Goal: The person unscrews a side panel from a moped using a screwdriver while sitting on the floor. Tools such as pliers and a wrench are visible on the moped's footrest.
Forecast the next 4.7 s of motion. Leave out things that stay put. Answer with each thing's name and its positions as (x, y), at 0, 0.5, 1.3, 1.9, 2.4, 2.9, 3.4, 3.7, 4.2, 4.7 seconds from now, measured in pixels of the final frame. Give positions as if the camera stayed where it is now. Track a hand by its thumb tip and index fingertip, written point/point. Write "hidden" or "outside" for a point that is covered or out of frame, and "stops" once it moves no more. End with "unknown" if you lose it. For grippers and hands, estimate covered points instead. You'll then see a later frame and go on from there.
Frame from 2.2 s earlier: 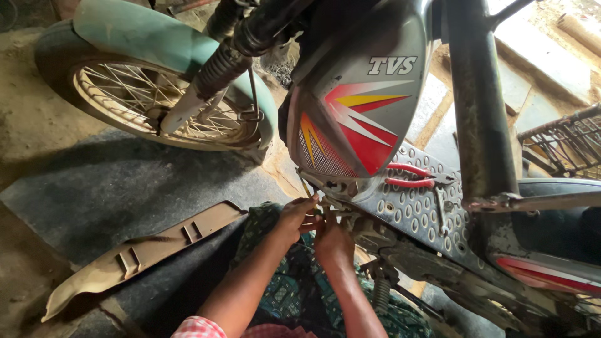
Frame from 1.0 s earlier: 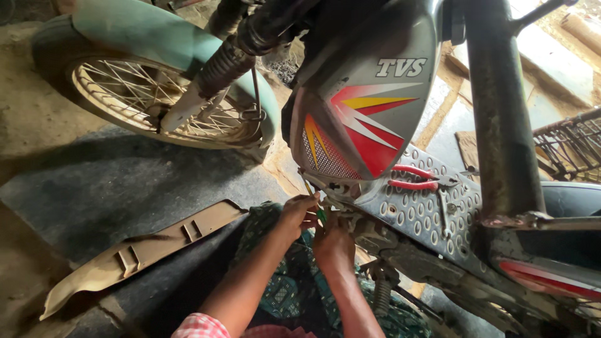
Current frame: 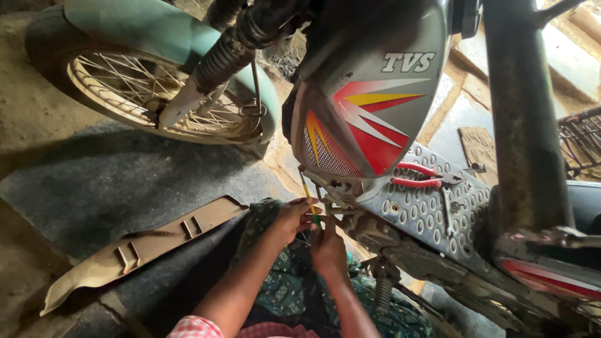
screwdriver with green handle and yellow shaft: (313, 210) (318, 220) (312, 215) (315, 223) (315, 223) (318, 215) (315, 213) (317, 222) stops
left hand: (311, 199)/(318, 201) (317, 210)/(322, 214) (311, 200)/(320, 200) (316, 210)/(325, 213) (315, 207)/(325, 211) (318, 201)/(318, 209) (309, 194)/(319, 195) (314, 203)/(317, 208) (317, 207)/(320, 210) (313, 200)/(321, 202)
right hand: (314, 226)/(321, 219) (321, 238)/(326, 229) (316, 225)/(312, 226) (314, 233)/(310, 240) (317, 231)/(313, 239) (322, 229)/(321, 232) (323, 223)/(315, 231) (317, 231)/(313, 234) (319, 232)/(312, 239) (325, 230)/(313, 233)

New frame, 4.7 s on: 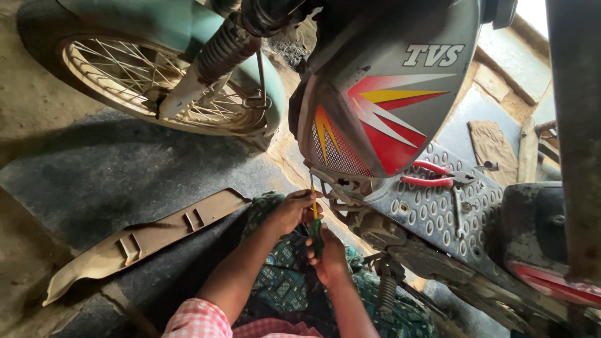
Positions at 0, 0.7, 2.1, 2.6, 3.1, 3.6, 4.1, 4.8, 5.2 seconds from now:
left hand: (314, 195)/(321, 196) (310, 193)/(321, 193) (318, 199)/(321, 202) (319, 202)/(324, 205) (313, 197)/(324, 196) (317, 194)/(318, 199) (304, 189)/(311, 192) (307, 184)/(308, 188) (313, 202)/(319, 199)
right hand: (326, 226)/(313, 228) (326, 223)/(318, 225) (324, 222)/(316, 236) (324, 226)/(315, 239) (327, 223)/(313, 225) (318, 223)/(319, 224) (318, 222)/(307, 222) (314, 209)/(305, 215) (319, 226)/(311, 230)

